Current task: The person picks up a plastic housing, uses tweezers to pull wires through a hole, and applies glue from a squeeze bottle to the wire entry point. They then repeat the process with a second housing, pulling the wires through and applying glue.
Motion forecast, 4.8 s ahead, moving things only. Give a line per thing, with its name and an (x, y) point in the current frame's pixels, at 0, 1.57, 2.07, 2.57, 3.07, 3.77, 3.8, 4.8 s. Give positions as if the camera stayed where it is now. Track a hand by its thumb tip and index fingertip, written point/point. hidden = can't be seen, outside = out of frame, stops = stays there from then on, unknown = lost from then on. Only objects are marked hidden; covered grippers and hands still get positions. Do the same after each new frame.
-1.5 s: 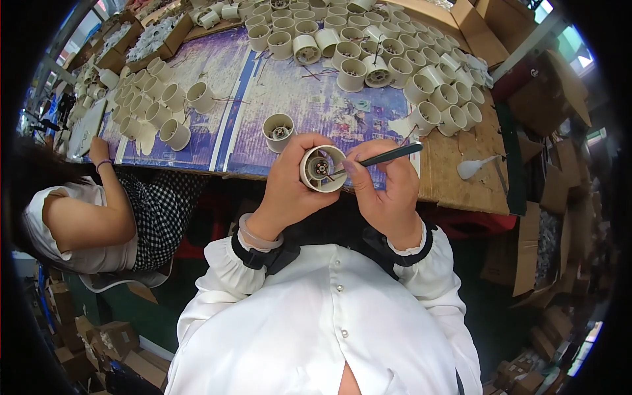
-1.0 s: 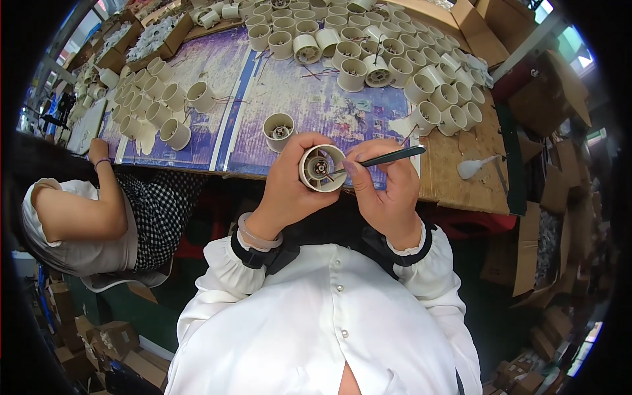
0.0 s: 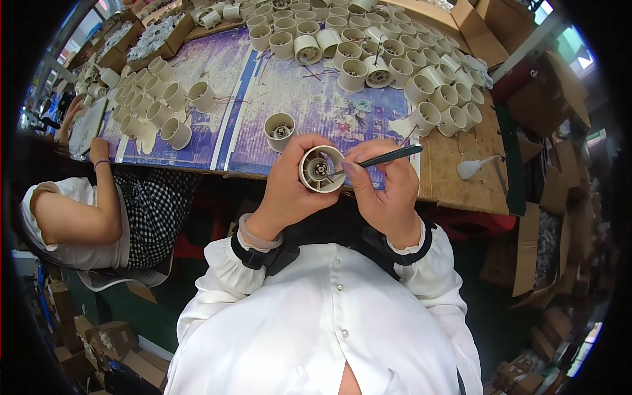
cream cylindrical plastic housing with wires: (323, 169) (319, 171) (319, 170) (320, 172) (320, 173) (309, 191) (304, 187) (294, 137)
dark metal tweezers: (379, 160) (373, 166) (377, 165) (375, 167) (367, 171) (389, 202) (408, 198) hidden
right hand: (349, 164)/(360, 155) (342, 167)/(353, 161) (344, 165)/(354, 162) (342, 167)/(353, 161) (340, 170)/(350, 165) (352, 197)/(369, 192) (365, 195)/(385, 188) (387, 89)/(387, 82)

